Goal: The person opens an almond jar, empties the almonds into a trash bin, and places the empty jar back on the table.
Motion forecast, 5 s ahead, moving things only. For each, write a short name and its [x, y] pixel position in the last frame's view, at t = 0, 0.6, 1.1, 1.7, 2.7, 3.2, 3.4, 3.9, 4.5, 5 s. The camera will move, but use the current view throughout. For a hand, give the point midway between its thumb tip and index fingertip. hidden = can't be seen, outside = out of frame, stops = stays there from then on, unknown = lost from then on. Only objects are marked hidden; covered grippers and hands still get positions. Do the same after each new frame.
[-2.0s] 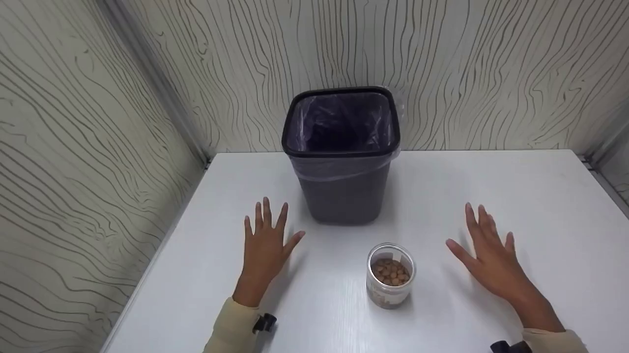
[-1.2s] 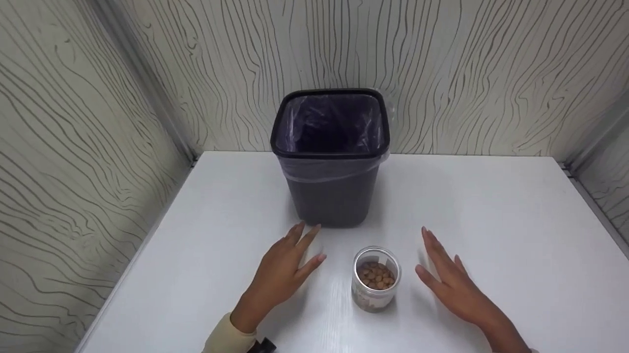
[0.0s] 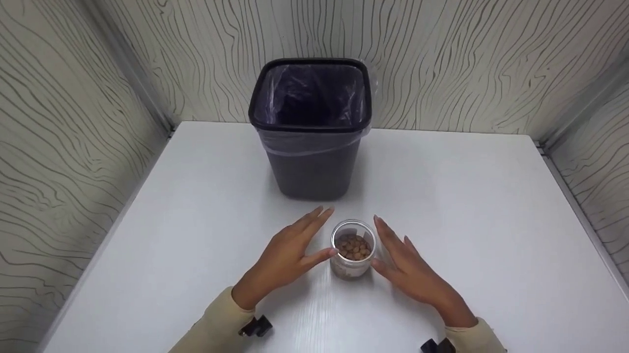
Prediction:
left hand: [341, 238] [350, 247] [353, 253] [356, 253] [357, 256] [354, 255] [354, 254] [354, 254] [354, 251] [355, 248]
right hand: [382, 246] [377, 252] [374, 254] [370, 259] [368, 262] [363, 262] [363, 261] [363, 260] stops

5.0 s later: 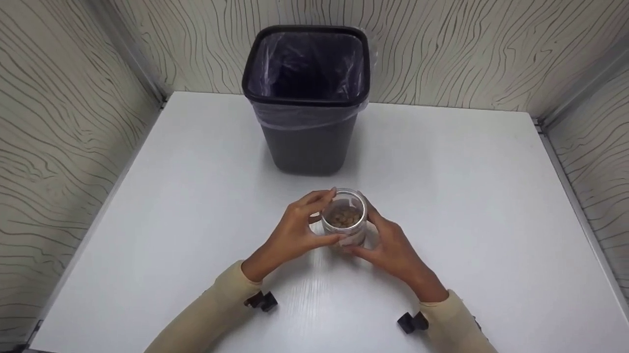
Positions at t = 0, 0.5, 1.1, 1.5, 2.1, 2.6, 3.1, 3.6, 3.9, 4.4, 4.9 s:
clear plastic jar lid: [344, 210] [341, 207] [340, 204] [337, 202] [335, 199] [332, 197] [330, 195] stops
left hand: [349, 222] [346, 217] [345, 214] [342, 213] [339, 209] [337, 206] stops

